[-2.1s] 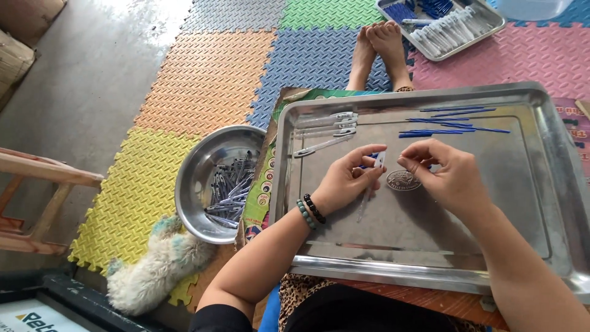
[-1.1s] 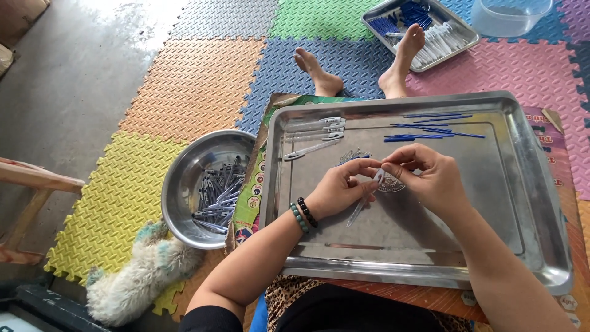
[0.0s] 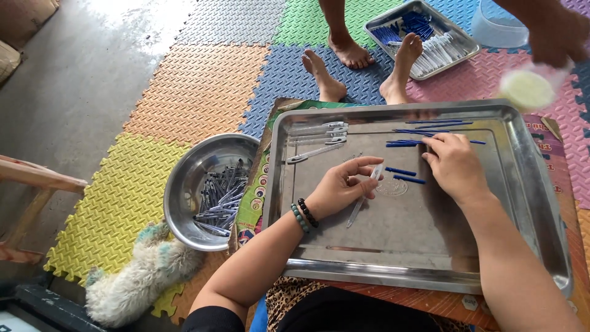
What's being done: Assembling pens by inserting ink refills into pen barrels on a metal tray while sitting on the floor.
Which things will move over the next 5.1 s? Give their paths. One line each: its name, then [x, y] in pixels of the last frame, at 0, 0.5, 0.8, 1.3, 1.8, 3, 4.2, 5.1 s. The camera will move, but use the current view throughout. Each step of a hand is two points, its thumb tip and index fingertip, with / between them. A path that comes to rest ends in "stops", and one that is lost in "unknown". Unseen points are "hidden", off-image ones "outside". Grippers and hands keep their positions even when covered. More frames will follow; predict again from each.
clear pen barrel with white clip: [365, 196] [362, 194] [359, 193] [358, 198] [360, 199] [353, 191] [367, 178] [380, 166]
thin blue ink refill: [415, 145] [421, 149] [394, 159] [396, 163] hidden hidden hidden hidden
short blue pen plunger: [401, 172] [401, 172] [401, 172] [401, 172] hidden [395, 170] [386, 171] [402, 159]
left hand: [374, 185]/[381, 162] [371, 184]/[379, 160] [369, 177]/[374, 158] [372, 185]/[379, 167] [372, 187]/[381, 168] [361, 174]/[368, 161] [362, 181]/[373, 171] [356, 177]/[366, 169]
right hand: [427, 156]/[423, 139] [430, 151]/[433, 149] [400, 159]/[399, 157] [402, 159]/[399, 154] [383, 165]/[376, 154] [401, 172]/[401, 167] [392, 169]/[391, 169] [403, 155]/[403, 162]

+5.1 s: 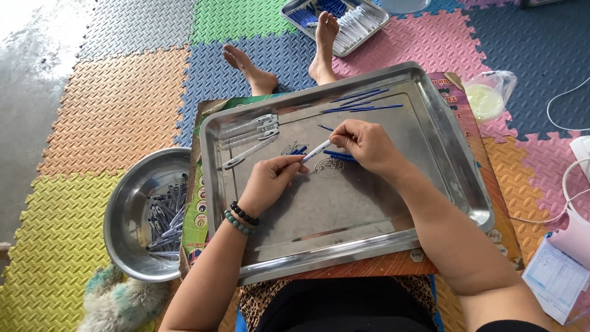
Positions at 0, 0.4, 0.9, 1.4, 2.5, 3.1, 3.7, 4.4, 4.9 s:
clear pen barrel with white clip: [250, 151] [250, 151] [250, 151] [250, 151] [251, 154] [285, 149] [288, 175] [296, 168] [279, 172]
thin blue ink refill: [327, 128] [327, 128] [327, 128] [327, 128] [327, 128] [327, 128] [327, 128] [327, 128] [342, 138]
left hand: [294, 167]/[303, 157] [294, 166]/[302, 157] [293, 166]/[303, 158] [285, 164]/[295, 156] [245, 169]/[244, 157] [278, 154]/[282, 145] [299, 164]/[300, 154] [305, 168]/[305, 154] [279, 151]/[286, 139]
right hand: [331, 137]/[333, 144] [330, 136]/[335, 146] [330, 139]/[333, 148] [328, 139]/[322, 137] [321, 145]/[312, 144] [333, 128]/[334, 122] [319, 144]/[323, 136] [310, 159]/[311, 153] [348, 137]/[351, 134]

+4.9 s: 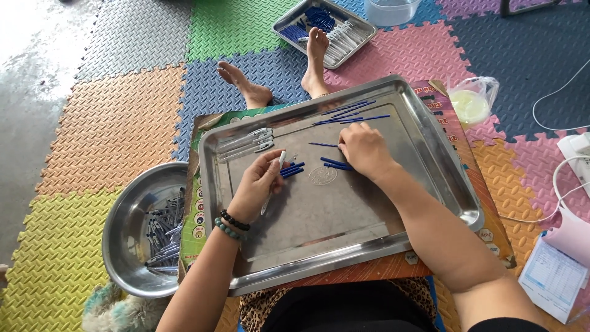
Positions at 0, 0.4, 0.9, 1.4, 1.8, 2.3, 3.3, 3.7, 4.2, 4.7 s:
clear pen barrel with white clip: [274, 181] [273, 182] [276, 184] [291, 182] [280, 180] [282, 183] [293, 175] [295, 175] [298, 177] [300, 167]
thin blue ink refill: [334, 146] [313, 147] [314, 147] [310, 157] hidden hidden hidden hidden hidden hidden
short blue pen plunger: [335, 161] [335, 161] [335, 161] [335, 161] [331, 159] [325, 146] [309, 162] [307, 167] [311, 171] hidden
left hand: [274, 161]/[280, 149] [274, 160]/[281, 146] [278, 164]/[286, 152] [291, 174]/[300, 163] [279, 161]/[287, 144] [274, 161]/[280, 143] [288, 171]/[298, 161] [290, 174]/[300, 166] [292, 176]/[304, 170] [284, 177]/[293, 170]
right hand: [341, 145]/[344, 142] [321, 144]/[319, 144] [325, 142]/[321, 141] [316, 147]/[312, 145] [332, 154]/[335, 151] [334, 150]/[332, 148] [311, 153]/[315, 157] [309, 164]/[310, 163] [311, 168]/[318, 168] [317, 156]/[323, 158]

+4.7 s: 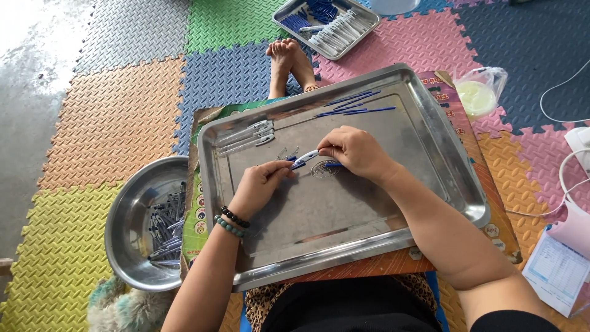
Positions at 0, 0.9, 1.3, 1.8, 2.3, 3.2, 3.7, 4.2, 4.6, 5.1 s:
clear pen barrel with white clip: [300, 161] [201, 205] [169, 219] hidden hidden hidden hidden hidden hidden hidden
clear pen barrel with white clip: [247, 145] [247, 145] [247, 145] [247, 149] [249, 133] [306, 150] [292, 151] [277, 148] [285, 153] [294, 157]
thin blue ink refill: hidden [353, 110] [353, 110] [353, 110] [353, 110] [353, 110] [353, 110] [341, 118] [325, 122] [311, 138]
left hand: [284, 171]/[293, 165] [235, 160]/[244, 149] [163, 227]/[157, 220] [233, 145]/[242, 133] [249, 137]/[253, 129] [301, 173]/[301, 160] [294, 168]/[295, 154] [278, 161]/[278, 147] [281, 167]/[284, 153] [284, 171]/[291, 156]
right hand: [317, 150]/[323, 152] [321, 139]/[316, 138] [312, 162]/[310, 160] [293, 151]/[294, 152] [314, 131]/[309, 123] [323, 122]/[323, 117] [342, 114]/[336, 104] [353, 120]/[355, 117] [320, 128]/[322, 126] [314, 138]/[320, 133]

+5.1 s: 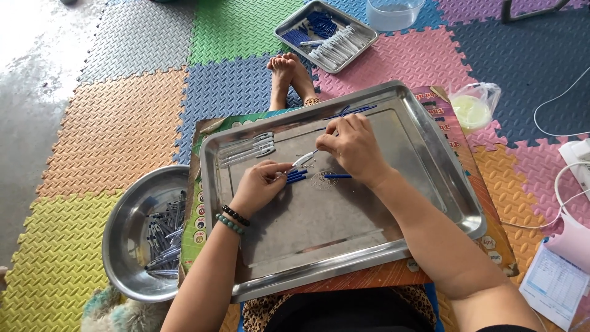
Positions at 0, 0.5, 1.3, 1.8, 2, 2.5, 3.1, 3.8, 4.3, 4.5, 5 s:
clear pen barrel with white clip: [295, 165] [282, 160] [294, 162] [298, 163] [300, 164] [300, 166] [300, 165] [298, 166] [162, 202] hidden hidden
short blue pen plunger: [338, 176] [338, 176] [319, 146] [319, 152] [320, 155] [320, 157] hidden hidden hidden hidden hidden
left hand: [285, 179]/[292, 164] [280, 175]/[283, 158] [285, 177]/[292, 162] [286, 174]/[294, 163] [289, 175]/[296, 165] [289, 176]/[295, 167] [289, 175]/[296, 167] [268, 167]/[271, 159] [160, 216]/[161, 210] [162, 192]/[155, 185] [248, 161]/[246, 154]
right hand: [314, 146]/[320, 141] [331, 162]/[329, 159] [324, 148]/[323, 143] [326, 148]/[324, 147] [323, 153]/[320, 151] [322, 156]/[323, 153] [320, 155]/[327, 161] [322, 158]/[327, 160] [309, 164]/[312, 158] [312, 163]/[314, 158] [323, 151]/[324, 150]

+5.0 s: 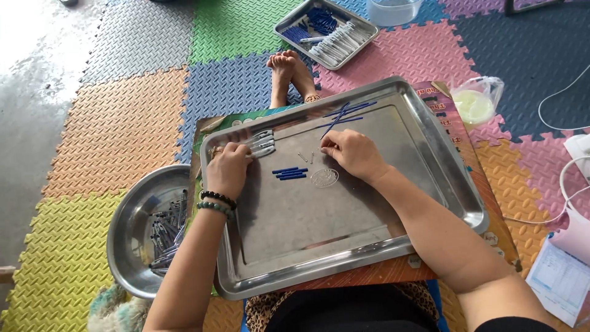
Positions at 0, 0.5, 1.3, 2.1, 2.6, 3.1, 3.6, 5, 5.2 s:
clear pen barrel with white clip: [252, 155] [283, 160] [290, 164] [282, 157] [283, 159] [288, 164] [290, 163] [277, 154] [279, 155]
thin blue ink refill: [335, 121] [335, 121] [335, 121] [334, 132] [312, 142] [321, 137] [317, 144] hidden hidden
short blue pen plunger: [285, 171] [285, 171] [285, 171] [285, 171] [285, 171] [285, 171] hidden [307, 137] [309, 140]
left hand: [249, 161]/[247, 154] [279, 164]/[284, 157] [284, 170]/[288, 163] [275, 166]/[282, 157] [276, 167]/[282, 158] [279, 170]/[288, 162] [282, 169]/[291, 161] [273, 159]/[281, 150] [273, 160]/[281, 150]
right hand: [324, 150]/[325, 149] [316, 147]/[316, 144] [311, 153]/[310, 149] [334, 128]/[334, 128] [311, 140]/[317, 137] [308, 148]/[308, 145] [318, 124]/[319, 99] [321, 141]/[317, 138] [321, 140]/[318, 139]

